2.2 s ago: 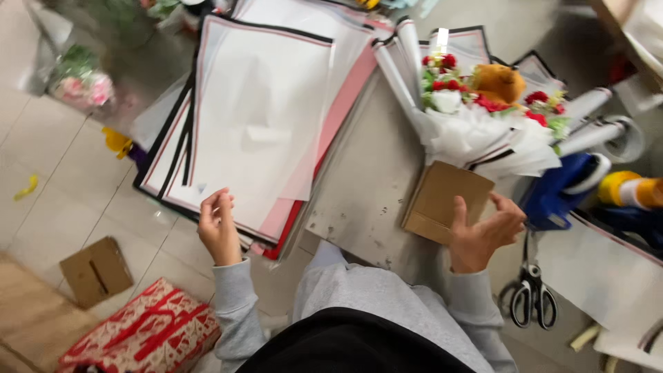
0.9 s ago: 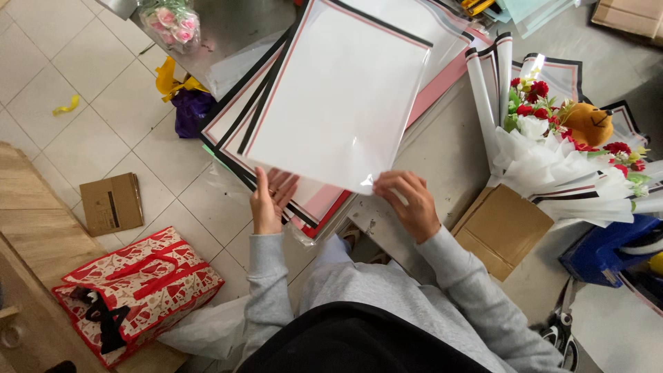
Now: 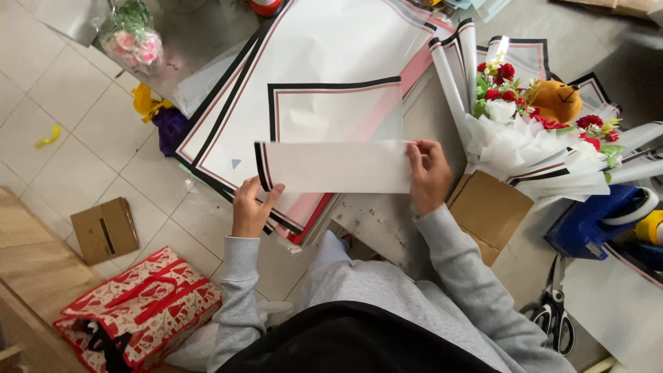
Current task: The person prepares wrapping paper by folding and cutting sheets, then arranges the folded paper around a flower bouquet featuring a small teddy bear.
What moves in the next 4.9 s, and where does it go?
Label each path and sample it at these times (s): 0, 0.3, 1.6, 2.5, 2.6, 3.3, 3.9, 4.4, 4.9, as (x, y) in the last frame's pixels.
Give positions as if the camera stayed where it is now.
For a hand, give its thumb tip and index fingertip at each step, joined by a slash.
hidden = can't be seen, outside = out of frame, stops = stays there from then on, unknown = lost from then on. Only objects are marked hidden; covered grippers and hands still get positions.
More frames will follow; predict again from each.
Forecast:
white wrapping sheet with black border: (334, 140) (336, 135) (322, 146) (347, 150) (351, 153) (386, 146) (394, 131) stops
left hand: (281, 190)/(270, 183) (282, 174)/(265, 171) (305, 200)/(299, 196) (353, 193)/(358, 190) (350, 204)/(353, 203) (347, 187)/(347, 186) (353, 160)/(350, 158) (352, 156)/(351, 158) (352, 153)/(352, 158)
right hand: (411, 146)/(413, 145) (406, 135)/(409, 137) (401, 171)/(399, 165) (374, 185)/(380, 176) (375, 185)/(379, 177) (430, 165)/(428, 158) (435, 144)/(433, 141) (433, 140)/(432, 138) (432, 137)/(431, 136)

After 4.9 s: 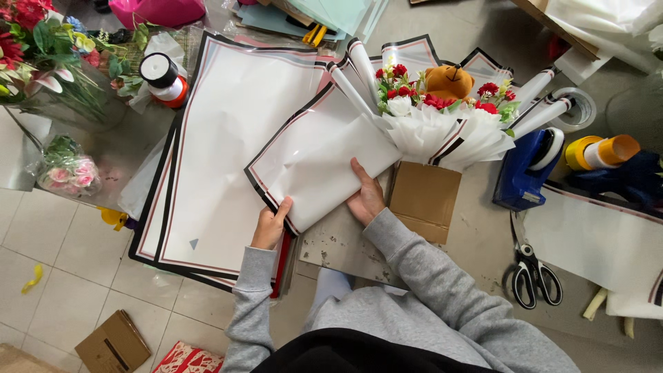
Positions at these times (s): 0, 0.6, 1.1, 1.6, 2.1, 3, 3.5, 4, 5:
white wrapping sheet with black border: (321, 159) (314, 168) (276, 199) (280, 197) (285, 192) (269, 168) (262, 163) (263, 158) (264, 154)
black and white scissors: (528, 262) (528, 262) (528, 262) (528, 262) (528, 262) (525, 266) (551, 287) (373, 239) (354, 210)
left hand: (289, 196)/(293, 200) (286, 217)/(284, 213) (298, 233)/(305, 237) (297, 231)/(306, 233) (295, 230)/(312, 219) (294, 202)/(304, 199) (291, 194)/(295, 183) (288, 179)/(299, 177) (288, 176)/(304, 173)
right hand: (352, 157)/(354, 155) (342, 160)/(343, 156) (311, 226)/(326, 207) (317, 221)/(321, 213) (323, 216)/(327, 208) (526, 284)/(549, 282) (556, 304)/(556, 297) (391, 246)/(363, 259) (379, 205)/(338, 224)

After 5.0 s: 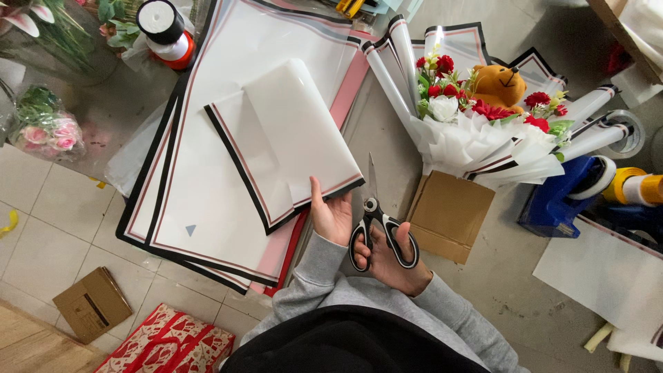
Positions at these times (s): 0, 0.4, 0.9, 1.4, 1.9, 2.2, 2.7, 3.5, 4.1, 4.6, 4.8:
white wrapping sheet with black border: (284, 143) (285, 145) (283, 147) (285, 149) (318, 133) (361, 111) (344, 151) (344, 148) (301, 113) (258, 145) (265, 147)
black and white scissors: (376, 218) (372, 217) (368, 223) (367, 220) (388, 283) (379, 309) (378, 299) (380, 300) (391, 291) (358, 243) (355, 224)
left hand: (309, 172)/(326, 170) (309, 173)/(328, 171) (309, 178)/(328, 173) (311, 176)/(329, 174) (322, 181)/(335, 174) (328, 186)/(333, 171) (304, 197)/(304, 211) (304, 196)/(311, 193) (273, 178)/(277, 202) (288, 171)/(308, 173) (297, 174)/(314, 174)
right hand: (409, 220)/(359, 233) (408, 220)/(359, 232) (405, 224)/(355, 236) (406, 224)/(356, 237) (417, 313)/(382, 295) (388, 339)/(375, 303) (389, 332)/(373, 300) (383, 331)/(375, 298) (397, 315)/(375, 284) (383, 254)/(351, 258) (386, 227)/(348, 235)

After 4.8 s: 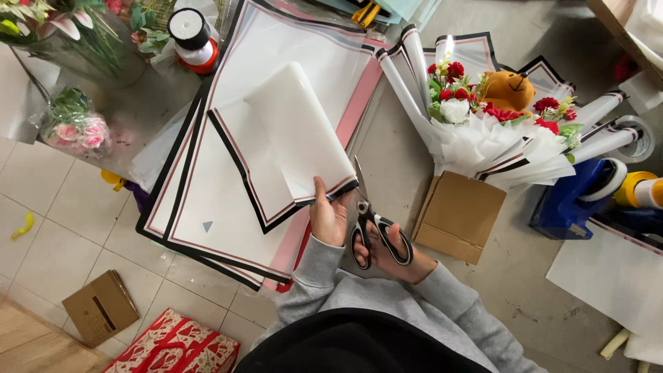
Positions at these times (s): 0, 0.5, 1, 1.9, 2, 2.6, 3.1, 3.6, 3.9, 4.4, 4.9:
white wrapping sheet with black border: (284, 145) (288, 147) (286, 149) (288, 148) (287, 147) (288, 146) (291, 150) (306, 166) (308, 173) (324, 183) (333, 213)
black and white scissors: (370, 218) (376, 208) (373, 211) (372, 212) (371, 211) (369, 206) (372, 203) (381, 210) (382, 211) (391, 196) (408, 165)
left hand: (314, 171)/(329, 173) (317, 174)/(332, 174) (313, 179)/(326, 178) (313, 176)/(325, 173) (314, 177)/(328, 173) (320, 175)/(334, 173) (324, 175)/(337, 175) (336, 194)/(351, 196) (340, 203)/(358, 210) (346, 215)/(374, 218) (337, 262)/(349, 273)
right hand: (399, 224)/(361, 232) (410, 212)/(360, 225) (405, 216)/(358, 229) (397, 219)/(363, 233) (394, 217)/(362, 232) (394, 212)/(361, 228) (397, 209)/(365, 225) (405, 215)/(371, 230) (407, 215)/(373, 232) (408, 194)/(383, 215) (434, 165)/(397, 177)

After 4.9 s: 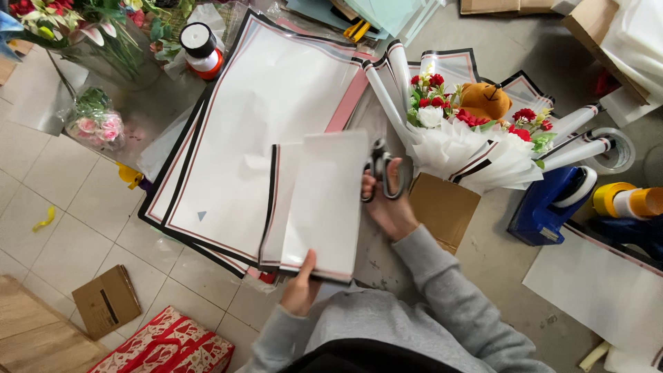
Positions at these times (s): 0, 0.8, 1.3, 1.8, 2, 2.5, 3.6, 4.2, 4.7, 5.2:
white wrapping sheet with black border: (313, 207) (314, 182) (314, 182) (314, 182) (314, 182) (314, 182) (324, 180) (328, 187) (321, 195) (298, 204)
white wrapping sheet with black border: hidden hidden hidden hidden hidden hidden hidden (307, 189) (474, 152) (497, 158)
narrow white wrapping paper offcut: hidden (292, 195) (216, 122) (227, 122) (225, 129) stops
black and white scissors: (381, 164) (502, 295) (499, 264) stops
left hand: (313, 252)/(325, 265) (246, 212)/(241, 210) (195, 163)/(193, 164) (201, 158)/(164, 162) (209, 164)/(159, 161) (244, 231)/(241, 233) (287, 247)/(290, 269) (294, 236)/(283, 218) (280, 225)/(281, 224) (259, 239)/(249, 255)
right hand: (399, 162)/(368, 173) (500, 312)/(519, 320) (495, 290)/(520, 280) (514, 271)/(516, 262) (413, 234)/(418, 227) (313, 233)/(306, 225) (313, 237)/(314, 238) (319, 239)/(335, 229) (583, 145)/(592, 150) unknown

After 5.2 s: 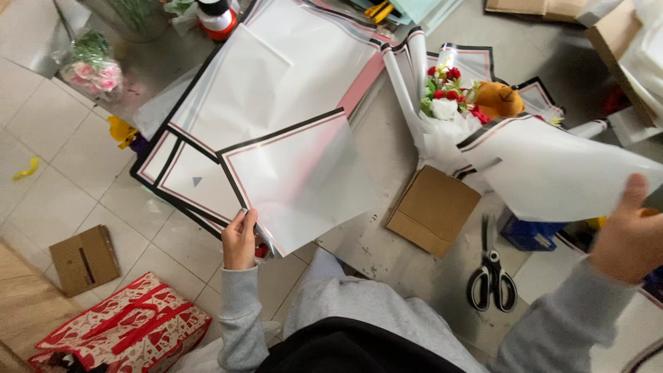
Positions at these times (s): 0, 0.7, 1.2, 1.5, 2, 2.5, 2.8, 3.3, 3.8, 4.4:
white wrapping sheet with black border: (298, 181) (313, 174) (335, 173) (379, 180) (387, 199) (403, 207) (407, 221) (405, 219) (395, 232) (410, 225)
white wrapping sheet with black border: (510, 155) (554, 169) stops
left hand: (255, 212)/(243, 227) (276, 213)/(295, 199) (333, 203)/(331, 184) (369, 212)/(370, 195) (382, 227)/(377, 202) (395, 241)/(390, 211) (392, 248)/(387, 230) (392, 265)/(385, 246) (389, 265)/(379, 244) (402, 269)/(392, 253)

